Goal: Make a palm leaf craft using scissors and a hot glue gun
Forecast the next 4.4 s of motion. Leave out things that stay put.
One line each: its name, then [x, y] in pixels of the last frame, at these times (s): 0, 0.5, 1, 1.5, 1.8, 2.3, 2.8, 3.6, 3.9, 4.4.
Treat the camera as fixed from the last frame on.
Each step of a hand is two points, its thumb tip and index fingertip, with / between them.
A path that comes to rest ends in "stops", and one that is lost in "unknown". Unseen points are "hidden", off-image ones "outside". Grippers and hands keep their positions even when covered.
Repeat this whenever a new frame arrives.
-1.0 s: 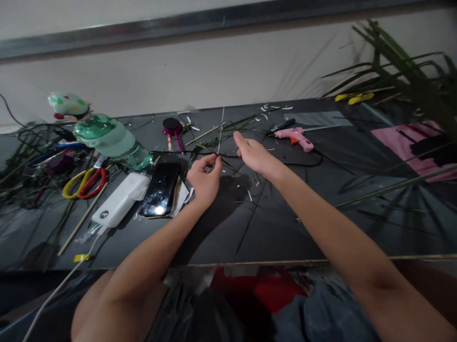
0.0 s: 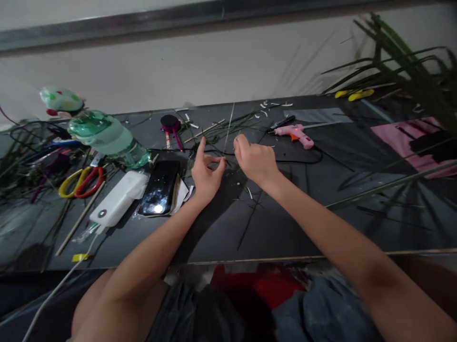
palm leaf craft with thin pale stem: [226, 151] [252, 157] [250, 159] [257, 161] [249, 165] [256, 167] [253, 164] [256, 171] [249, 166] [247, 165]
left hand: [223, 159]/[204, 137] [238, 174]/[245, 161] [243, 175]/[248, 169] [243, 178]/[253, 171] [239, 173]/[242, 172] [248, 177]/[251, 177] [248, 171]/[247, 171] [247, 173]/[247, 176] [248, 169]/[245, 174] [248, 166]/[245, 171]
right hand: [236, 144]/[236, 147] [255, 160]/[250, 164] [249, 171]/[245, 172] [259, 160]/[250, 170] [263, 156]/[252, 167] [275, 148]/[258, 158] [275, 148]/[258, 159] [301, 152]/[272, 168] [291, 151]/[264, 171] [278, 150]/[257, 176]

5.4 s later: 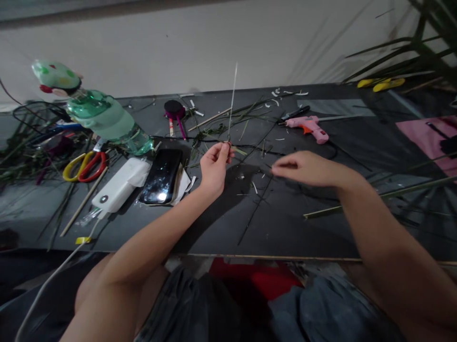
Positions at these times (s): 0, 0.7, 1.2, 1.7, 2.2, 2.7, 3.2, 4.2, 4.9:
palm leaf craft with thin pale stem: [229, 141] [241, 151] [248, 154] [250, 155] [245, 156] [246, 157] [256, 147] stops
left hand: [228, 143]/[230, 146] [241, 153]/[241, 155] [245, 159]/[245, 157] [252, 160]/[250, 165] [247, 160]/[245, 163] [247, 161]/[247, 166] [256, 150]/[255, 152] [255, 155]/[255, 154] [258, 158]/[256, 151]
right hand: [268, 171]/[272, 177] [251, 164]/[248, 167] [251, 159]/[250, 161] [252, 158]/[253, 163] [250, 160]/[249, 163] [251, 163]/[250, 166] [262, 152]/[260, 156] [261, 154]/[260, 156] [261, 152]/[258, 151]

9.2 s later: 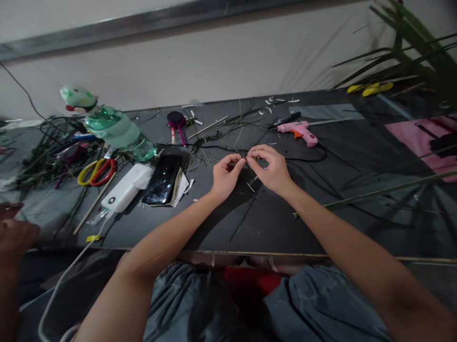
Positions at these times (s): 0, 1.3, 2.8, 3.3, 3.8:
right hand: [249, 158]/[247, 160] [257, 163]/[245, 160] [212, 271]/[214, 262] unknown

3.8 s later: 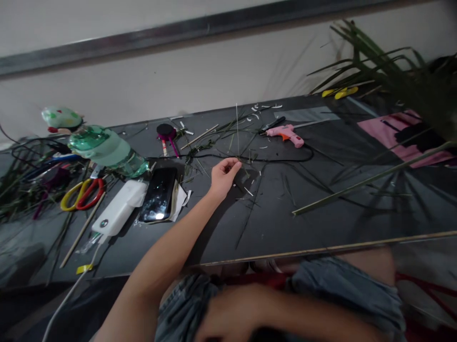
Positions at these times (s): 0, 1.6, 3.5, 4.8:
palm leaf craft with thin pale stem: [239, 157] [256, 178] [236, 159] [232, 156]
narrow green palm leaf strip: hidden [229, 126] [229, 126] [210, 125]
left hand: [243, 163]/[240, 163] [256, 186]/[252, 185] [235, 164]/[235, 164] [233, 164]/[230, 154]

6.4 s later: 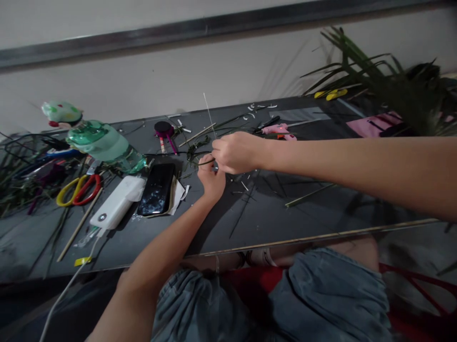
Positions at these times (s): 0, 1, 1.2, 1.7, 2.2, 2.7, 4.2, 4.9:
palm leaf craft with thin pale stem: [216, 147] [227, 152] [228, 152] [227, 150] [228, 149] [221, 148] [232, 152] [242, 162]
narrow green palm leaf strip: [212, 159] [234, 112] [238, 111] [246, 116] [236, 149] [232, 156] [238, 159] [243, 170]
left hand: [220, 160]/[221, 160] [225, 158]/[228, 156] [225, 158]/[228, 157] [223, 156]/[226, 156] [227, 156]/[228, 154] [225, 153]/[222, 150] [234, 158]/[232, 155] [241, 167]/[242, 167]
right hand: [221, 161]/[224, 159] [238, 104]/[231, 120] [239, 99]/[231, 118] [247, 107]/[240, 121] [235, 144]/[235, 150] [237, 158]/[243, 168] [240, 149]/[239, 152] [244, 162]/[245, 160]

